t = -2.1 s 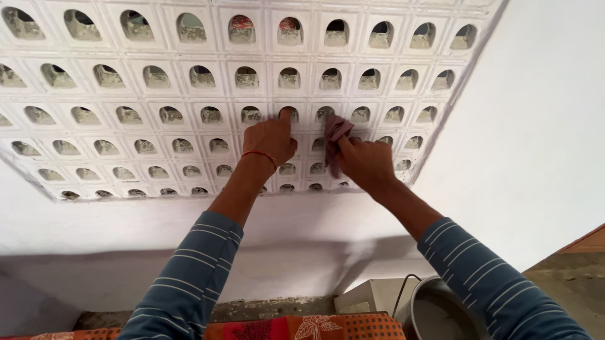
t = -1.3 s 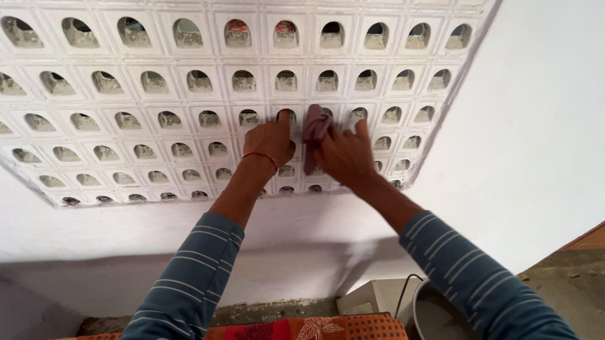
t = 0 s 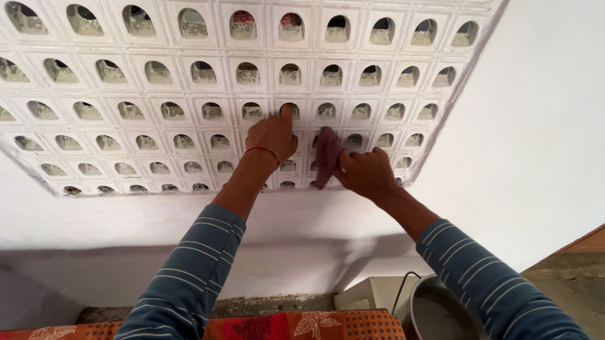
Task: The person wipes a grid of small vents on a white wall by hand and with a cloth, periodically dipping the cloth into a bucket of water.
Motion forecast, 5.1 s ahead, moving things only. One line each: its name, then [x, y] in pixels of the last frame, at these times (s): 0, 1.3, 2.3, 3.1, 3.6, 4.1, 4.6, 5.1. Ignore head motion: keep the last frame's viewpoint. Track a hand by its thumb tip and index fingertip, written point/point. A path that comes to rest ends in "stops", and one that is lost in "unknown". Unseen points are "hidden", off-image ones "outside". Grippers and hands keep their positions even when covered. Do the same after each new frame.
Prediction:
mauve cleaning cloth: [327, 154] [333, 148] [330, 155] [318, 170] [320, 156] [319, 153] [321, 154] [326, 153]
left hand: [291, 139]/[283, 117] [291, 139]/[284, 115] [293, 139]/[287, 109] [292, 138]/[286, 110] [292, 136]/[285, 108] [302, 139]/[292, 109] [296, 141]/[290, 117] [302, 137]/[302, 109]
right hand: [332, 169]/[350, 167] [332, 166]/[344, 159] [333, 167]/[343, 170] [327, 180]/[332, 173] [321, 171]/[333, 166] [314, 172]/[323, 163] [318, 164]/[332, 156] [333, 167]/[337, 161]

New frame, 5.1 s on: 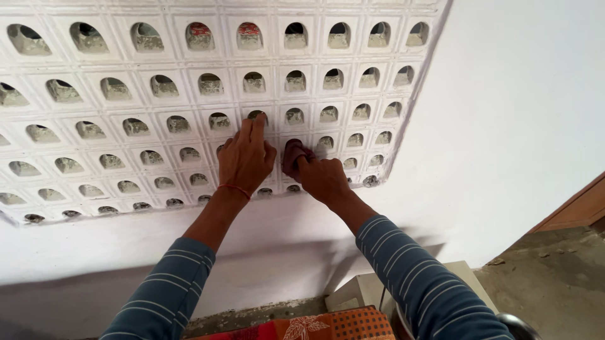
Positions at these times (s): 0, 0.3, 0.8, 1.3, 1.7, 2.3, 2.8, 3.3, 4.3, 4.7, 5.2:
mauve cleaning cloth: [294, 157] [293, 155] [287, 155] [290, 159] [286, 158] [292, 162] [294, 160] [284, 157] [308, 162] [307, 166] [290, 169]
right hand: [302, 170]/[306, 164] [295, 171]/[303, 161] [283, 169]/[295, 145] [285, 183]/[297, 158] [284, 171]/[292, 154] [297, 177]/[305, 164] [306, 166]/[307, 162] [289, 154]/[294, 157] [322, 173]/[322, 166] [324, 173]/[327, 170] [308, 179]/[309, 172]

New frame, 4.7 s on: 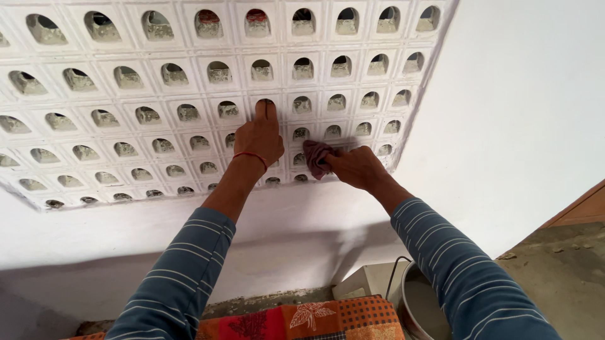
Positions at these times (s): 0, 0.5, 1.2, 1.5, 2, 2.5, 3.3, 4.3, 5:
mauve cleaning cloth: [317, 158] [300, 160] [329, 161] [323, 164] [302, 166] [304, 174] [300, 181] [298, 179] [299, 164]
left hand: [274, 138]/[266, 108] [274, 138]/[265, 108] [270, 138]/[264, 108] [269, 139]/[262, 107] [273, 138]/[264, 104] [274, 155]/[271, 108] [295, 182]/[292, 178] [291, 161]/[297, 157] [270, 178]/[271, 159]
right hand: [333, 164]/[336, 162] [317, 171]/[318, 163] [345, 168]/[344, 167] [341, 170]/[339, 167] [323, 172]/[318, 168] [318, 178]/[319, 173] [301, 175]/[305, 184] [306, 159]/[305, 164] [300, 187]/[303, 160]

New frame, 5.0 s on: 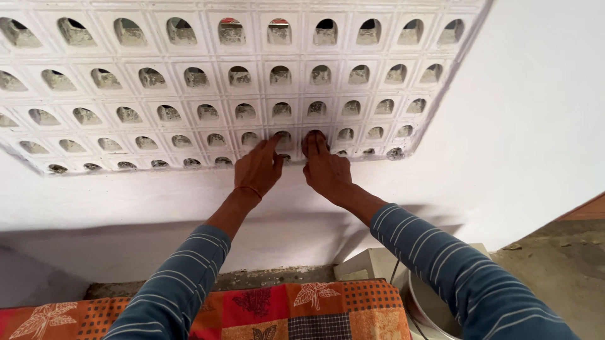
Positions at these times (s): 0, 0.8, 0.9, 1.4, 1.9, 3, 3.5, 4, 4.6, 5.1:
mauve cleaning cloth: [310, 143] [311, 149] [310, 148] [311, 143] [309, 146] [311, 157] [323, 149] [317, 146] [315, 150] [313, 141]
right hand: [309, 168]/[314, 139] [312, 159]/[312, 152] [311, 156]/[312, 150] [313, 156]/[314, 140] [313, 170]/[310, 152] [315, 178]/[304, 149] [335, 159]/[321, 145] [330, 174]/[317, 145] [327, 181]/[315, 147] [332, 167]/[320, 144]

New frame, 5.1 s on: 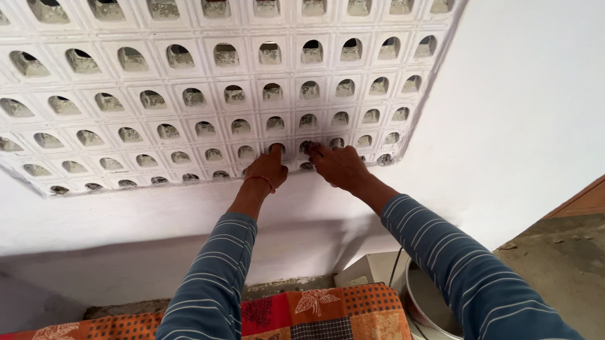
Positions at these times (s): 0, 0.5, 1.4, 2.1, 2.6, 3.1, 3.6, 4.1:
mauve cleaning cloth: [309, 150] [307, 158] [308, 156] [303, 174] [307, 176] [324, 164] [310, 168] [313, 170]
left hand: [280, 168]/[280, 152] [282, 169]/[278, 152] [280, 170]/[278, 154] [281, 169]/[278, 151] [280, 170]/[276, 152] [277, 176]/[278, 146] [279, 174]/[278, 169] [278, 171]/[274, 170]
right hand: [329, 174]/[315, 153] [309, 182]/[308, 164] [309, 179]/[308, 147] [302, 164]/[303, 160] [304, 166]/[299, 149] [322, 169]/[318, 166] [315, 160]/[311, 150] [311, 159]/[308, 149]

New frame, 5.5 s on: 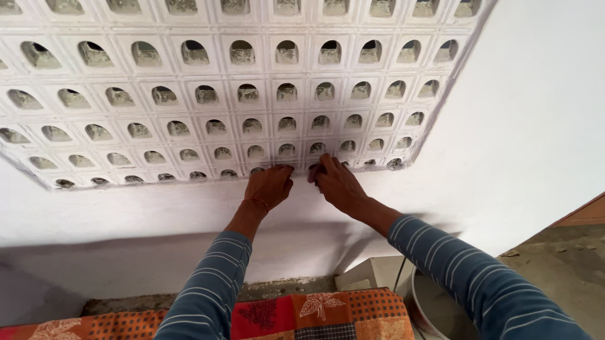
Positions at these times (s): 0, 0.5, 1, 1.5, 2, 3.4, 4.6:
mauve cleaning cloth: [314, 173] [307, 172] [312, 191] [310, 190] [322, 187] [434, 240] [434, 299]
left hand: [288, 180]/[288, 174] [294, 184]/[297, 177] [306, 186]/[311, 168] [307, 186]/[312, 165] [321, 187]/[310, 171] [430, 232]/[416, 220] [419, 299]/[419, 296]
right hand: [322, 186]/[319, 183] [307, 192]/[310, 181] [314, 195]/[312, 186] [313, 198]/[314, 187] [324, 193]/[328, 200] [443, 249]/[445, 243] [459, 305]/[459, 305]

